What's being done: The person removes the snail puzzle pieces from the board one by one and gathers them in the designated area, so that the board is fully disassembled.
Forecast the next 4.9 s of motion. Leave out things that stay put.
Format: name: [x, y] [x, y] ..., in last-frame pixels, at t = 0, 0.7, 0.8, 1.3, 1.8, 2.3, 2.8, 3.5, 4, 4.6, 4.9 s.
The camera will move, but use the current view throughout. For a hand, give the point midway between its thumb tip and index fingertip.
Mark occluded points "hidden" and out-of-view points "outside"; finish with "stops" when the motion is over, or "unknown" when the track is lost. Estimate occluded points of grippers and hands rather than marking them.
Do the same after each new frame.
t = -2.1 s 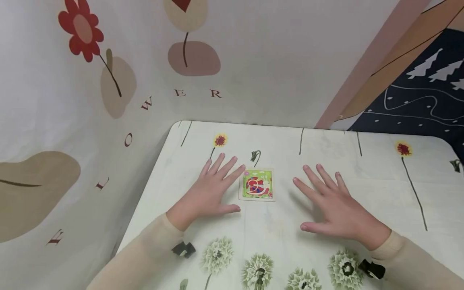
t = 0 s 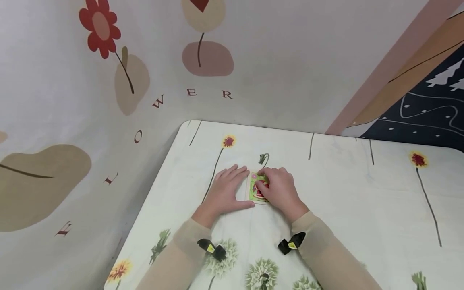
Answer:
green corner puzzle piece with pink spot: [254, 176] [256, 175] [254, 176] [254, 177] [257, 176] [277, 170] [290, 172] [290, 173] [290, 173] hidden hidden
right hand: [250, 179] [251, 178] [250, 178] [248, 180] [251, 178] [271, 173] [285, 174] [285, 177] [284, 174] [269, 177] [265, 178]

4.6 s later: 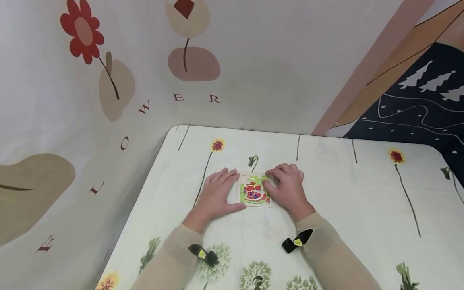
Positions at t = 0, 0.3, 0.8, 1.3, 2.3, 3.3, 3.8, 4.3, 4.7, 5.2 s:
green edge puzzle piece: [255, 180] [255, 180] [255, 180] [254, 178] [254, 178] [254, 179] [265, 178] [285, 174] [293, 173] [292, 173]
right hand: [259, 178] [255, 180] [249, 181] [248, 182] [248, 182] [247, 183] [258, 182] [281, 177] [290, 175] [288, 175]

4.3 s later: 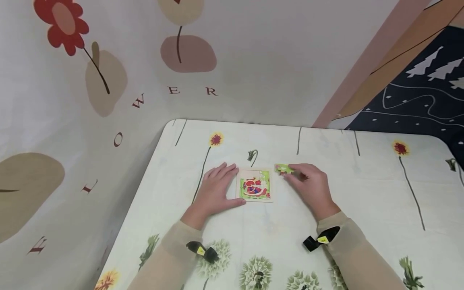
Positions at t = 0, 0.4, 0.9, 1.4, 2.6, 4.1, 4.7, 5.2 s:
right hand: [281, 172] [290, 170] [289, 170] [289, 171] [259, 177] [260, 177] [254, 179] [253, 180]

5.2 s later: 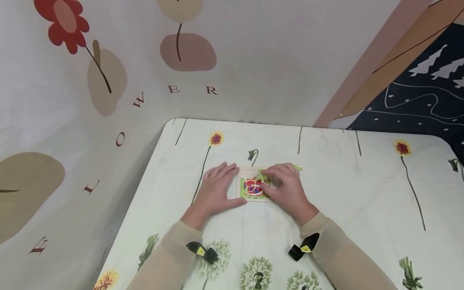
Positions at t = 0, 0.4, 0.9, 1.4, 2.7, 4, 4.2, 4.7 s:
green corner puzzle piece: [262, 177] [264, 177] [278, 170] [294, 169] [310, 170] stops
right hand: [254, 180] [256, 181] [270, 176] [288, 173] [302, 173] [274, 172] [252, 179] [241, 182]

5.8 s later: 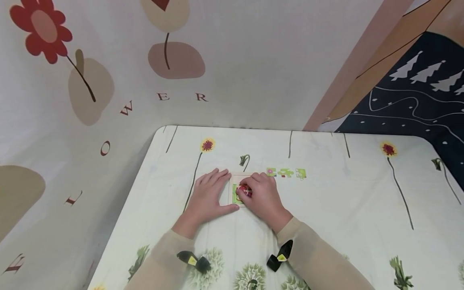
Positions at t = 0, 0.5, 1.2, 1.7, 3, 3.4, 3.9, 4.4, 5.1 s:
green and red puzzle piece: [239, 189] [239, 189] [238, 188] [236, 188] [236, 187] [240, 188] [248, 186] [257, 185] [272, 183]
right hand: [233, 189] [233, 189] [232, 189] [230, 189] [229, 188] [233, 189] [241, 188] [250, 187] [266, 185]

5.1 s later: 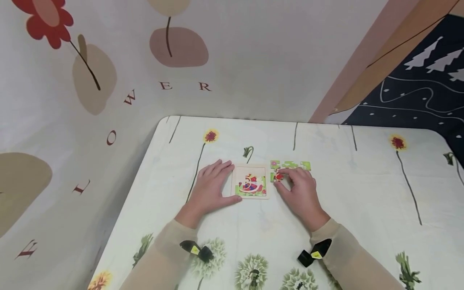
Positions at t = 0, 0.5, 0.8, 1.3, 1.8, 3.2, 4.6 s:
right hand: [270, 178] [271, 178] [272, 177] [262, 178] [245, 176] [244, 179] [241, 179]

